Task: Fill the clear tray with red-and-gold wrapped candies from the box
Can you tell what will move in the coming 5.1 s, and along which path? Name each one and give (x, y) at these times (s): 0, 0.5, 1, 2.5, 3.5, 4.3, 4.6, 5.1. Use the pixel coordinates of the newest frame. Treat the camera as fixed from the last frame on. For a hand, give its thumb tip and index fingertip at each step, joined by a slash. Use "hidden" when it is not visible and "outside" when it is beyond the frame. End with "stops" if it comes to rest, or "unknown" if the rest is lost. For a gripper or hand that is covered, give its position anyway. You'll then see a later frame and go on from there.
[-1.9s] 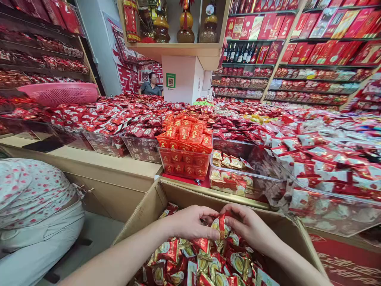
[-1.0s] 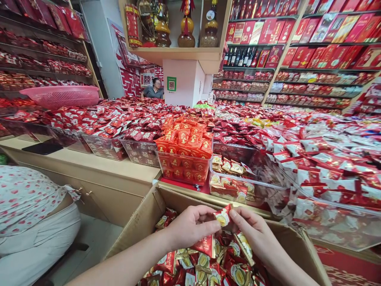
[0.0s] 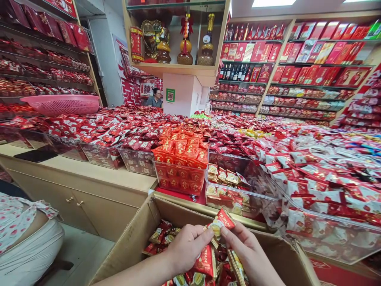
red-and-gold wrapped candy: (221, 224) (215, 229) (231, 223) (229, 171) hidden hidden hidden hidden
red-and-gold wrapped candy: hidden hidden (215, 245) (209, 241) (207, 219) (207, 211) (205, 224) (233, 164)
red-and-gold wrapped candy: (204, 261) (204, 267) (203, 273) hidden (201, 248) (201, 243) (201, 256) (196, 239)
left hand: (213, 231)/(214, 252) (229, 275)/(226, 279) (220, 254)/(209, 252) (218, 246)/(216, 238) (212, 228)/(212, 212) (211, 222)/(209, 204) (211, 228)/(202, 202) (202, 211)/(202, 206)
right hand: (225, 227)/(219, 227) (215, 239)/(211, 226) (235, 222)/(229, 218) (224, 172)/(227, 170) (223, 157)/(226, 161) (217, 224)/(217, 212) (212, 238)/(207, 222) (234, 175)/(233, 171)

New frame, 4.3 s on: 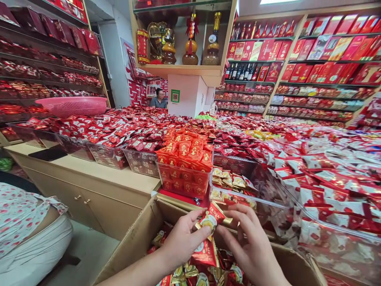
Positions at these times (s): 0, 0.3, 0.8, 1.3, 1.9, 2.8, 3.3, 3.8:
red-and-gold wrapped candy: (211, 218) (209, 232) (239, 168) hidden hidden hidden hidden hidden
red-and-gold wrapped candy: (204, 252) (204, 266) (199, 246) (199, 259) (209, 249) (215, 228) (213, 237) (229, 166)
left hand: (215, 230)/(214, 210) (215, 237)/(205, 207) (206, 218)/(206, 212) (208, 238)/(211, 232) (207, 248)/(211, 223) (209, 223)/(218, 228) (206, 221)/(222, 234) (207, 225)/(217, 243)
right hand: (221, 233)/(222, 219) (216, 247)/(211, 229) (241, 181)/(239, 177) (237, 176)/(236, 176) (239, 181)/(236, 178) (220, 257)/(220, 229) (225, 254)/(215, 242) (234, 170)/(234, 171)

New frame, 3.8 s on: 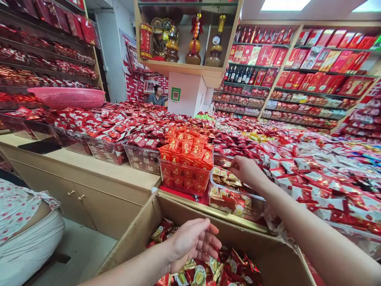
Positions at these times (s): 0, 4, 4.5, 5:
red-and-gold wrapped candy: hidden (238, 180) (243, 160) (250, 170)
left hand: (209, 217)/(217, 233) (236, 183)/(234, 177) (247, 150)/(247, 153) (256, 162)/(254, 163)
right hand: (233, 168)/(233, 168) (234, 197)/(237, 201) unknown

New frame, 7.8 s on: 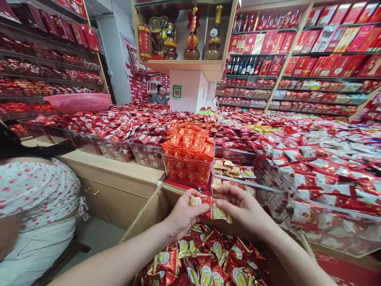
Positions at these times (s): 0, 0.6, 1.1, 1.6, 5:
red-and-gold wrapped candy: (197, 202) (200, 216) (202, 225) (201, 226) hidden
left hand: (209, 206)/(200, 199) (218, 220)/(219, 220) (213, 211)/(208, 217) (211, 212)/(208, 217) (259, 183)/(263, 182)
right hand: (220, 199)/(218, 194) (220, 216)/(216, 202) (260, 171)/(255, 171) (259, 190)/(256, 188) (254, 167)/(251, 166)

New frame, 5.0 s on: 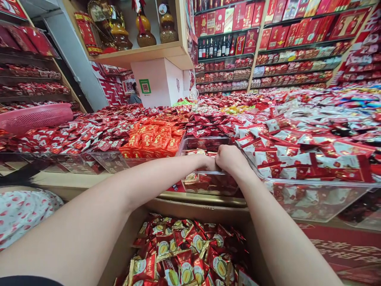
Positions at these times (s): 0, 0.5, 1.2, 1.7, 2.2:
left hand: (228, 171)/(232, 169) (215, 175)/(222, 175) (212, 171)/(205, 180) (211, 168)/(206, 176) (209, 169)/(206, 176)

